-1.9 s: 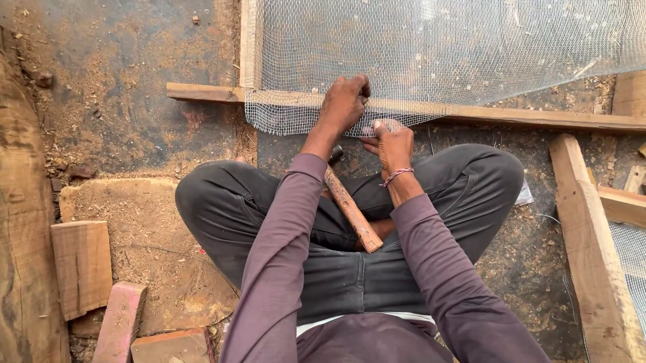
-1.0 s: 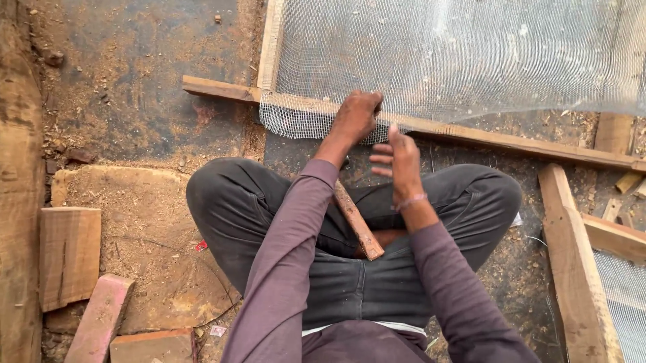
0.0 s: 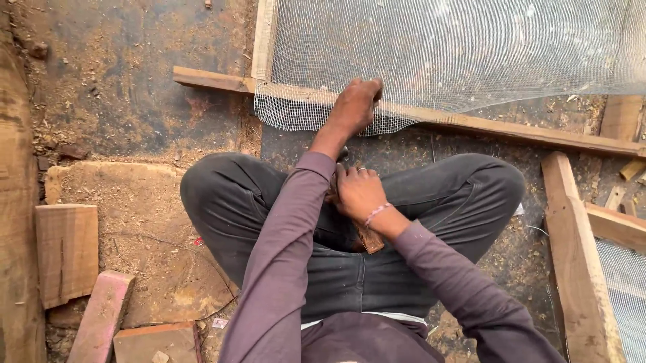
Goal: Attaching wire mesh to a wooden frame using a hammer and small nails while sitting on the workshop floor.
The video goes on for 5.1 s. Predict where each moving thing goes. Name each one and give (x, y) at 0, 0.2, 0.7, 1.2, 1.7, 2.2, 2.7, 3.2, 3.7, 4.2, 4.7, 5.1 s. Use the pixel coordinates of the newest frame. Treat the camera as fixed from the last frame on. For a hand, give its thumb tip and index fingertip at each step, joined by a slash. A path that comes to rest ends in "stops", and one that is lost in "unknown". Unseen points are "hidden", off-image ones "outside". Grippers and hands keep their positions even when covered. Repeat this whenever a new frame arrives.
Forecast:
ball-peen hammer with wooden handle: (350, 205) (364, 200) (430, 151) (400, 134) (405, 133) (420, 116) (408, 113) (427, 96) (412, 106) (409, 120) (429, 104) (409, 132)
sheet of wire mesh: (442, 50) (442, 46) (455, 27) (450, 26) (450, 24) (452, 17) (449, 15) (450, 14) (455, 15) (453, 9) (453, 9) (453, 17)
left hand: (371, 97)/(376, 94) (370, 99)/(377, 81) (368, 100)/(375, 82) (364, 104)/(374, 59) (360, 104)/(373, 56) (363, 106)/(371, 53) (357, 108)/(364, 45) (357, 105)/(356, 42) (354, 96)/(345, 45) (361, 96)/(345, 42) (355, 98)/(345, 49) (353, 95)/(347, 50)
right hand: (328, 196)/(341, 165) (343, 195)/(346, 179) (420, 207)/(417, 169) (396, 171)/(392, 149) (402, 163)/(402, 152) (415, 155)/(405, 140) (411, 150)/(411, 143) (420, 150)/(415, 131) (412, 152)/(412, 139) (407, 156)/(402, 151) (422, 132)/(410, 134) (397, 172)/(401, 163)

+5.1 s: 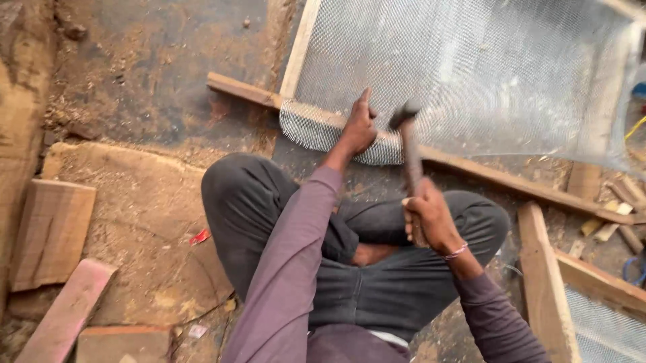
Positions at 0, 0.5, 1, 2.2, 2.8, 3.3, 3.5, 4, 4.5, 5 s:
ball-peen hammer with wooden handle: (412, 166) (399, 172) (375, 218) (373, 210) stops
sheet of wire mesh: (459, 77) (460, 75) (478, 99) (478, 99) (478, 99) (478, 99) (478, 99) (467, 109) (463, 116) (461, 119)
small metal nail: hidden hidden hidden hidden hidden (469, 208) (437, 194) (439, 171) (446, 143) (436, 144)
left hand: (365, 126)/(367, 86) (367, 125)/(366, 79) (388, 172)/(390, 120) (377, 156)/(395, 128) (464, 200)/(466, 186) (464, 218)/(465, 207) (436, 192)/(434, 189) (434, 171)/(437, 165) (445, 142)/(446, 138) (437, 140)/(439, 136)
right hand: (405, 198)/(409, 191) (394, 198)/(393, 188) (381, 248)/(388, 232) (504, 219)/(505, 215) (506, 210)/(512, 209) (469, 212)/(470, 205) (485, 176)/(451, 175) (444, 155)/(436, 155) (423, 168)/(422, 166) (424, 166)/(423, 164)

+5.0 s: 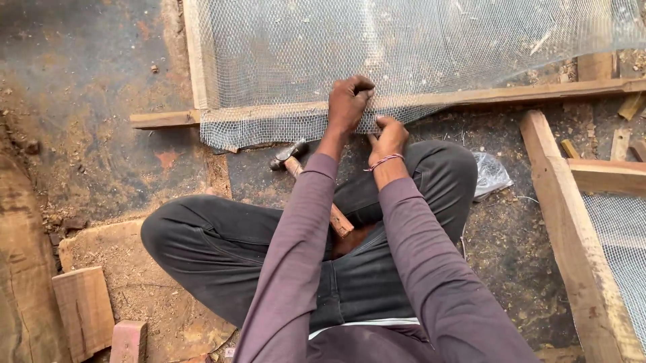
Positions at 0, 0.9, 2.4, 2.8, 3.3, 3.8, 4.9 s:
sheet of wire mesh: (399, 48) (395, 50) (390, 52) (402, 34) (391, 49) (391, 41) (384, 51)
right hand: (381, 119)/(382, 115) (378, 113)/(388, 120) (375, 110)/(379, 114) (369, 104)/(372, 100) (367, 105)/(372, 108) (369, 108)/(372, 110) (347, 174)/(349, 170)

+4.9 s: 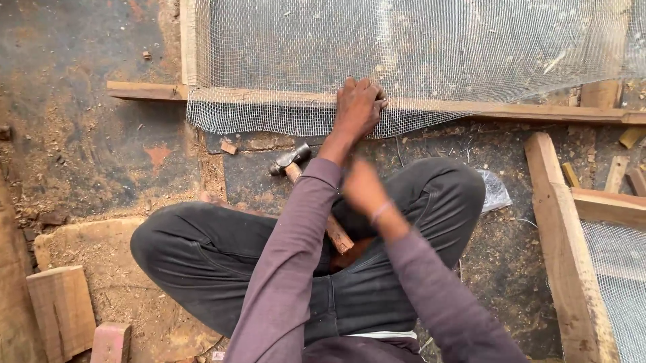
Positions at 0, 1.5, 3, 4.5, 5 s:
ball-peen hammer with wooden handle: (314, 203) (390, 136) (403, 123) (407, 98) (413, 118)
sheet of wire mesh: (404, 52) (395, 30) (382, 19) (390, 17) (394, 10)
left hand: (386, 100)/(382, 97) (378, 96)/(378, 95) (372, 107)/(373, 51) (368, 106)/(378, 56) (375, 108)/(379, 60)
right hand: (349, 176)/(352, 171) (381, 167)/(397, 136) (380, 166)/(399, 148) (396, 141)/(405, 119) (411, 136)/(426, 136)

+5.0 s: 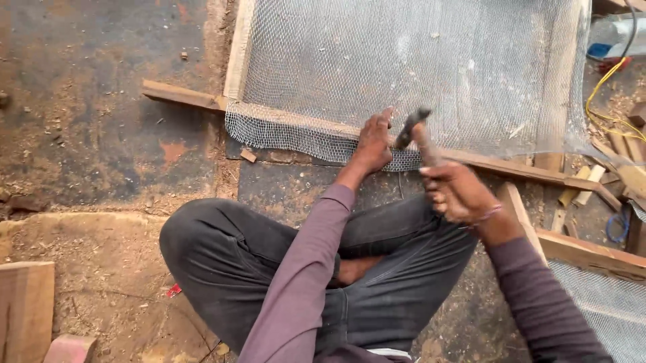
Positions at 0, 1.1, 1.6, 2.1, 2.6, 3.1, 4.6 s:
ball-peen hammer with wooden handle: (431, 156) (418, 178) (408, 201) (320, 215) (326, 233) stops
sheet of wire mesh: (409, 73) (412, 75) (410, 65) (414, 80) (421, 74) (400, 70) (410, 102)
wooden frame: (389, 142) (389, 142) (389, 142) (389, 142) (395, 153) (370, 143) (369, 134)
left hand: (380, 147)/(390, 108) (377, 143)/(392, 107) (381, 127)/(387, 98) (324, 166)/(350, 139) (317, 145)/(311, 145) (269, 123)/(267, 131) (335, 234)/(342, 205)
right hand: (431, 170)/(440, 172) (407, 189)/(410, 188) (403, 213)/(402, 218) (327, 246)/(334, 221) (490, 192)/(474, 194) (467, 167)/(433, 165) (461, 212)/(466, 212)

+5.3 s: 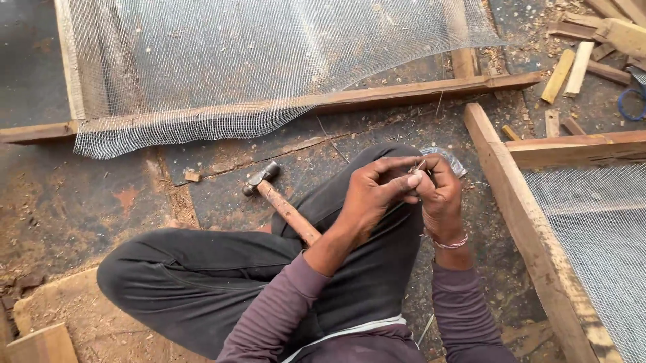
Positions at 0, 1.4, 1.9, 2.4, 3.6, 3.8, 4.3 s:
small metal nail: (417, 169) hidden (291, 244) (277, 238) (269, 231) stops
left hand: (415, 177)/(417, 160) (345, 193)/(332, 181) (287, 253)/(286, 236) (270, 242)/(271, 234) stops
right hand: (417, 171)/(417, 171) (365, 190)/(369, 191) unknown

